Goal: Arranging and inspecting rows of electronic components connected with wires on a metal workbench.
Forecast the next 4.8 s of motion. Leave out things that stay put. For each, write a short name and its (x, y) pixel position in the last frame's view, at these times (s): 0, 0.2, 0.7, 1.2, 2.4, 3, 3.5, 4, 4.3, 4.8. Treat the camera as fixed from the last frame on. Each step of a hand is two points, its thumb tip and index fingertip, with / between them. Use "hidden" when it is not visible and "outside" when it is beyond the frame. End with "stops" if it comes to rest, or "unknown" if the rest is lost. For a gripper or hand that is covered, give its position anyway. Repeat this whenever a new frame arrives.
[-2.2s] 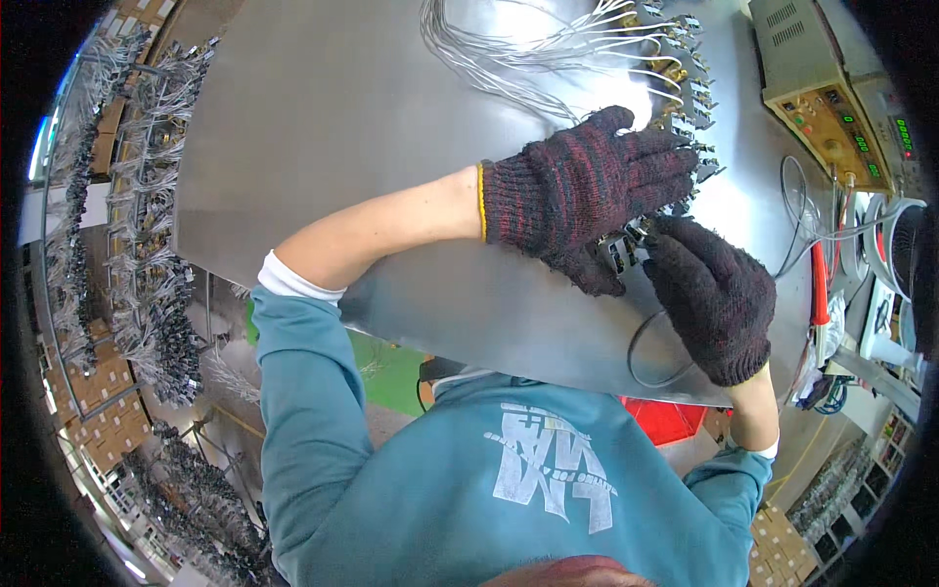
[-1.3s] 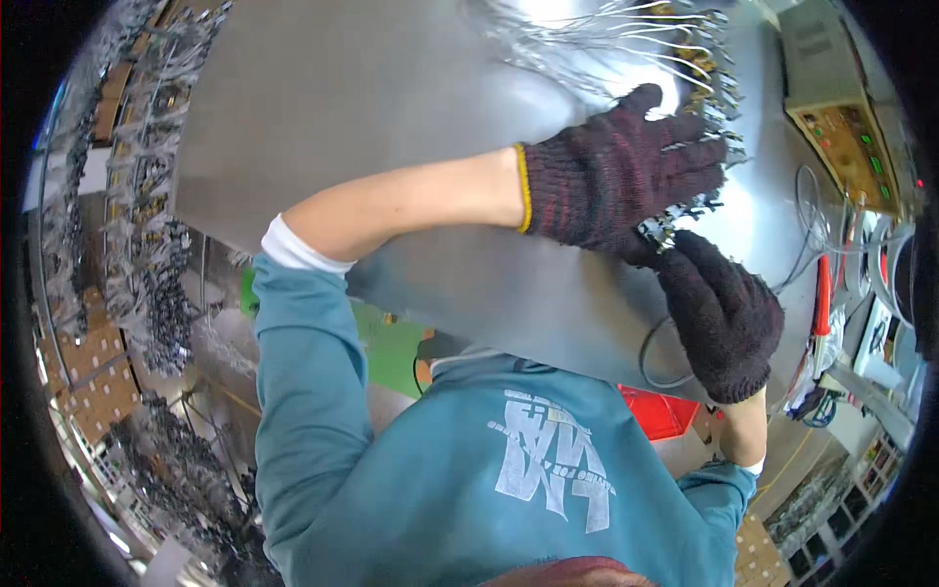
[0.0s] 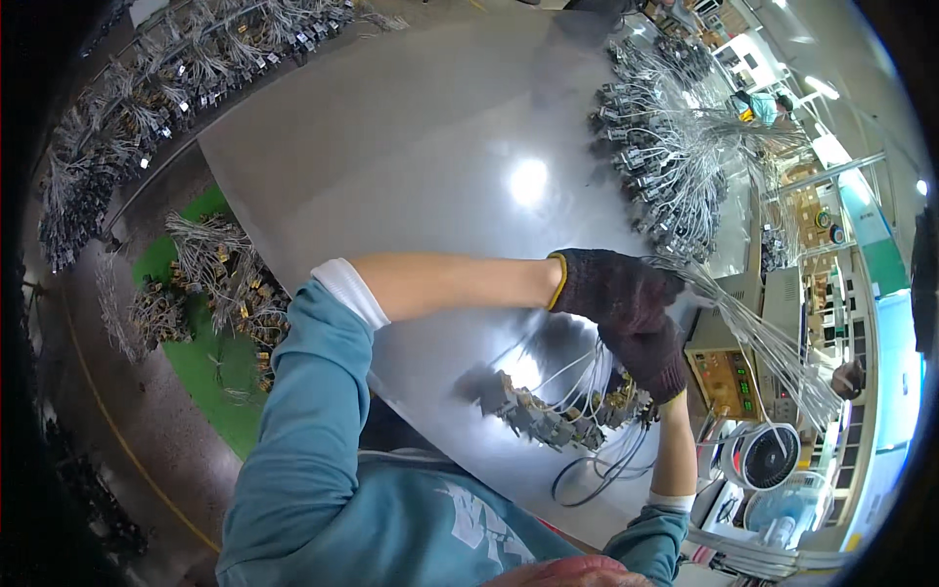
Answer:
large bundle of wired components: (609, 374) (616, 373) (688, 196) (702, 201) hidden hidden hidden hidden hidden hidden
left hand: (643, 314)/(658, 309) (661, 266)/(694, 271) (653, 271)/(681, 253) (604, 261)/(617, 253) (633, 278)/(645, 275) (527, 267)/(552, 251) (200, 267)/(193, 234) (260, 385)/(261, 397) (249, 361)/(250, 356) (281, 366)/(299, 372)
right hand: (599, 345)/(611, 311) (614, 325)/(624, 298) (684, 231)/(716, 206) (640, 217)/(671, 196) (647, 245)/(649, 237) (634, 267)/(637, 259) (602, 261)/(607, 239) (603, 267)/(597, 242) stops

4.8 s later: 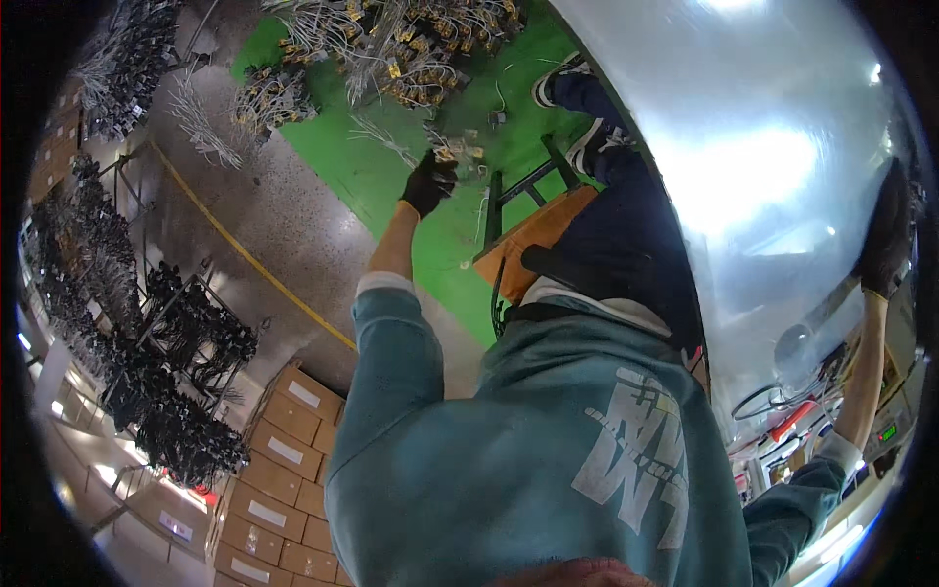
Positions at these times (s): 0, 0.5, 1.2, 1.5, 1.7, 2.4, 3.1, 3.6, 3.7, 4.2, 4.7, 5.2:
small bundle of wired components: (440, 154) (428, 214) hidden hidden hidden hidden hidden hidden hidden hidden hidden hidden
left hand: (433, 149)/(458, 157) (396, 187)/(406, 202) unknown

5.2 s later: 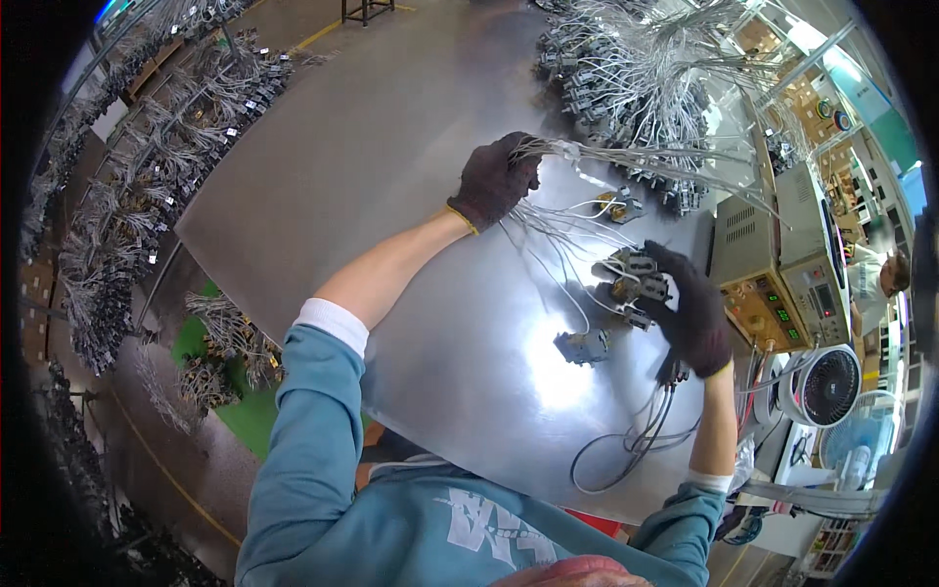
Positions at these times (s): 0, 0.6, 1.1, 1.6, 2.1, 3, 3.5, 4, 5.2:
small bundle of wired components: (580, 249) (578, 267) (573, 265) (575, 253) (576, 274) (599, 292) (606, 299) (593, 299) (607, 297)
left hand: (535, 159)/(540, 152) (550, 155)/(544, 161) (548, 149)/(544, 154) (545, 145)/(544, 141) (542, 158)/(537, 144) (541, 239)/(553, 195) (594, 276)/(634, 250) (598, 289)/(620, 262) (610, 281)/(639, 261)
right hand: (643, 306)/(651, 246) (601, 363)/(616, 289) (608, 344)/(616, 277) (664, 241)/(675, 197) (629, 251)/(630, 248) (657, 259)/(649, 238) (661, 265)/(653, 247) (641, 271)/(627, 251) (654, 268)/(640, 246)

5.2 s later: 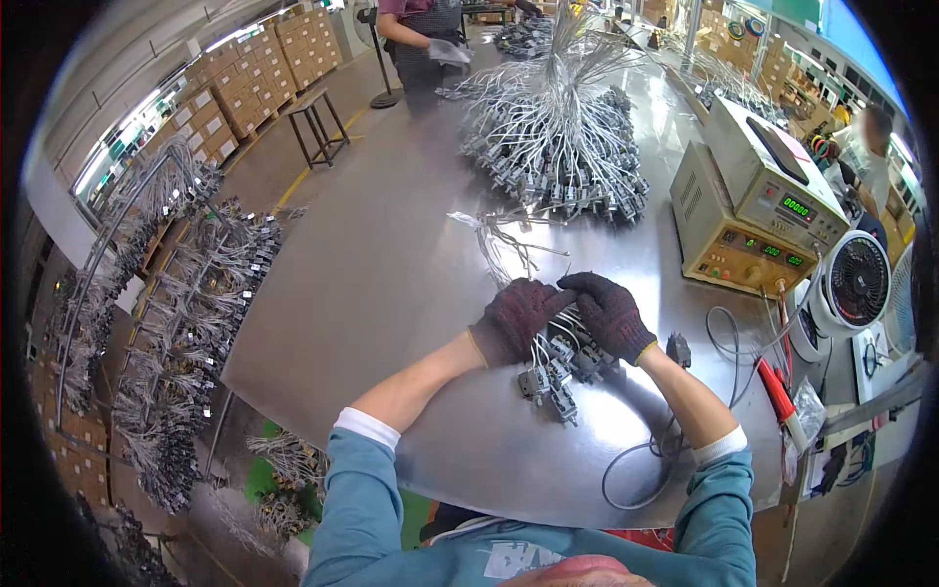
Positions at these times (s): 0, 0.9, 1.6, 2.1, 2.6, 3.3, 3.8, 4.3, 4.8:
small bundle of wired components: (555, 338) (546, 341) (542, 391) (579, 380) (590, 374) (572, 380) (560, 356) (541, 366) (540, 364)
left hand: (554, 324)/(572, 296) (537, 337)/(563, 300) (522, 379)/(540, 358) (548, 378)/(564, 353) (558, 374)/(587, 336) (549, 380)/(588, 340) (526, 317)/(547, 303) (521, 370)/(565, 333) (517, 367)/(564, 332)
right hand: (584, 297)/(567, 284) (574, 298)/(558, 287) (556, 344)/(547, 328) (591, 333)/(590, 310) (602, 329)/(598, 305) (591, 336)/(583, 317) (614, 321)/(607, 291) (661, 368)/(676, 335) (654, 341)/(655, 317)

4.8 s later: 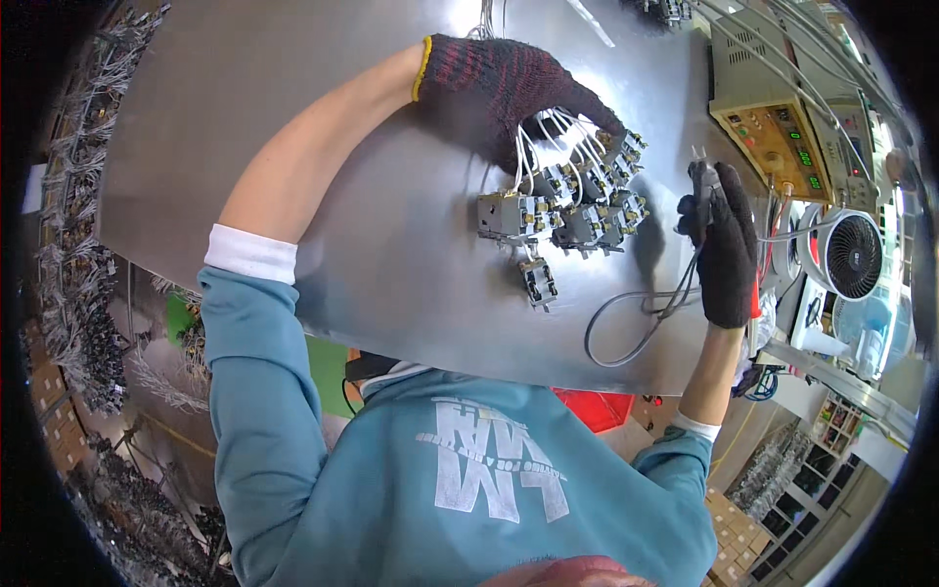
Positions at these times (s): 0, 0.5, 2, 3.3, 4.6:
black test probe with cable: (704, 188) (711, 196) (664, 167) (659, 223) (648, 243)
right hand: (721, 202)/(719, 167) (734, 186)/(684, 186) (664, 197)/(665, 167) (661, 243)/(669, 220) (645, 262)/(654, 233)

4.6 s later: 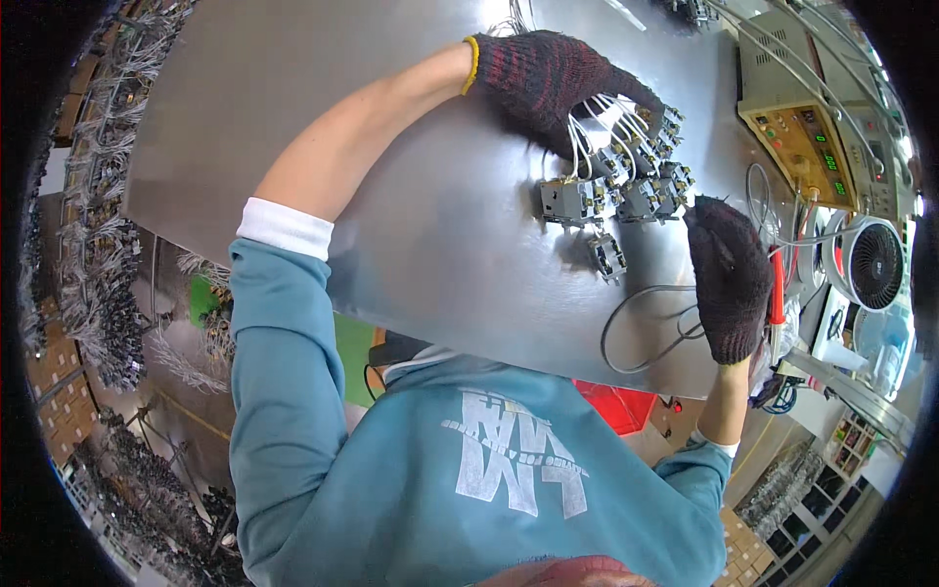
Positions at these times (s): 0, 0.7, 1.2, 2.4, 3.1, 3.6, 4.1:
small bundle of wired components: (610, 154) (612, 151) (612, 150) (640, 145) (640, 144) (636, 140) (649, 130)
black test probe with cable: (695, 214) (703, 222) (680, 208) (694, 145) (696, 146) (693, 148) hidden
left hand: (584, 160)/(654, 108) (593, 160)/(666, 106) (585, 161)/(654, 106) (619, 158)/(677, 97) (617, 154)/(674, 94) (621, 152)/(669, 90) (632, 140)/(674, 78)
right hand: (698, 233)/(703, 207) (701, 237)/(707, 212) (680, 229)/(683, 202) (706, 168)/(698, 148) (706, 164)/(702, 144) (703, 175)/(699, 155) (697, 168)/(688, 146)

